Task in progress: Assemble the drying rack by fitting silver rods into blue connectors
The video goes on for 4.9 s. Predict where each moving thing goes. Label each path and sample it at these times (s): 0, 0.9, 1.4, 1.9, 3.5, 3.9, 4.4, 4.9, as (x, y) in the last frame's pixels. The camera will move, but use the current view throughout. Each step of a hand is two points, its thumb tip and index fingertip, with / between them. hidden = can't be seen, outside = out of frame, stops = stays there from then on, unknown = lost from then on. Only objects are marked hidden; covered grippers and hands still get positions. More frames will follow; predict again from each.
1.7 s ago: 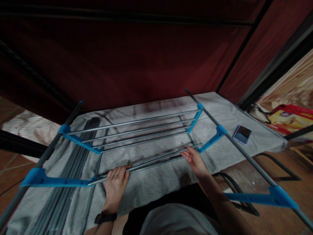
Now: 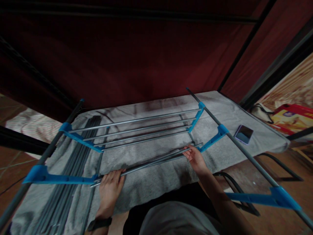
silver rod: (150, 164) (151, 167) (150, 165) (150, 156) (148, 159) (148, 160) (148, 161) (150, 157)
drying rack frame with blue connectors: (147, 138) (147, 138) (147, 137) (148, 132) (147, 129) stops
left hand: (124, 175)/(124, 171) (122, 178)/(124, 170) (122, 177)/(125, 169) (124, 167)/(127, 160) (122, 171)/(124, 162) (122, 171)/(124, 165) (123, 173)/(124, 168) (122, 167)/(124, 164)
right hand: (188, 146)/(190, 147) (188, 149)/(188, 149) (186, 146)/(188, 147) (185, 139)/(187, 140) (182, 143)/(182, 145) (184, 147)/(185, 147) (185, 146)/(187, 149) (186, 143)/(188, 144)

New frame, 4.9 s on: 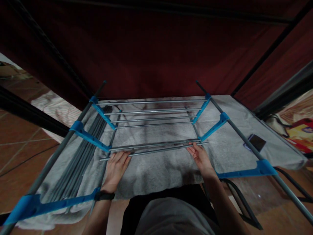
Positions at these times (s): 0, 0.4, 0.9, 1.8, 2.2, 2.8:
silver rod: (156, 151) (158, 146) (157, 145) (157, 145) (155, 144) (155, 141)
left hand: (129, 157)/(131, 155) (131, 150)/(133, 148) (131, 147)/(131, 145) (129, 147)/(131, 145) stops
right hand: (194, 144)/(195, 145) (195, 142)/(197, 143) (194, 142)/(195, 142) (193, 142)/(194, 142) (193, 141)/(194, 141) (192, 136)/(193, 138)

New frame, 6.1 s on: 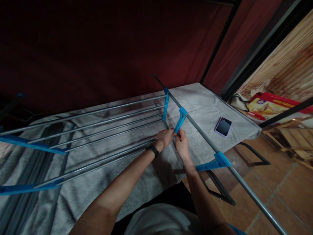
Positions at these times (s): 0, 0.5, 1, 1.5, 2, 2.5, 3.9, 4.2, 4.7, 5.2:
right hand: (177, 137)/(175, 128) (176, 137)/(175, 128) (175, 137)/(175, 128) (175, 139)/(175, 129) (170, 142)/(172, 141) (169, 137)/(169, 135) (169, 135)/(170, 134) (170, 135)/(171, 135) (173, 133)/(171, 133) (173, 132)/(171, 133)

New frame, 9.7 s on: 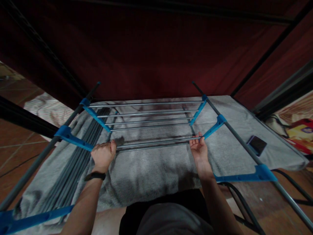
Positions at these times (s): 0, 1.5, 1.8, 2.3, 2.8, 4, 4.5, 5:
left hand: (113, 142)/(112, 150) (116, 143)/(114, 151) (116, 143)/(114, 150) (115, 144)/(115, 147) (115, 143)/(113, 149) (115, 143)/(114, 150) (115, 143)/(115, 147) (124, 143)/(122, 149)
right hand: (202, 136)/(201, 135) (198, 137)/(200, 138) (198, 137)/(200, 137) (201, 137)/(199, 136) (201, 137)/(200, 137) (201, 137)/(201, 137) (199, 138)/(201, 137) (187, 140)/(189, 140)

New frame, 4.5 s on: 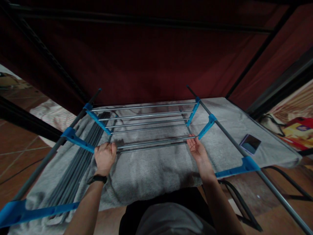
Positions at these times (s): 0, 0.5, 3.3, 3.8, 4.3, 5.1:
silver rod: hidden hidden (83, 148) (91, 154) (101, 161) (149, 165)
left hand: (115, 145)/(115, 149) (123, 144)/(122, 150) (90, 159)/(84, 157) unknown
right hand: (195, 137)/(196, 136) (183, 140)/(184, 140) (180, 140)/(182, 141) (180, 140)/(182, 140) (180, 140)/(181, 140) (184, 147)/(185, 145)

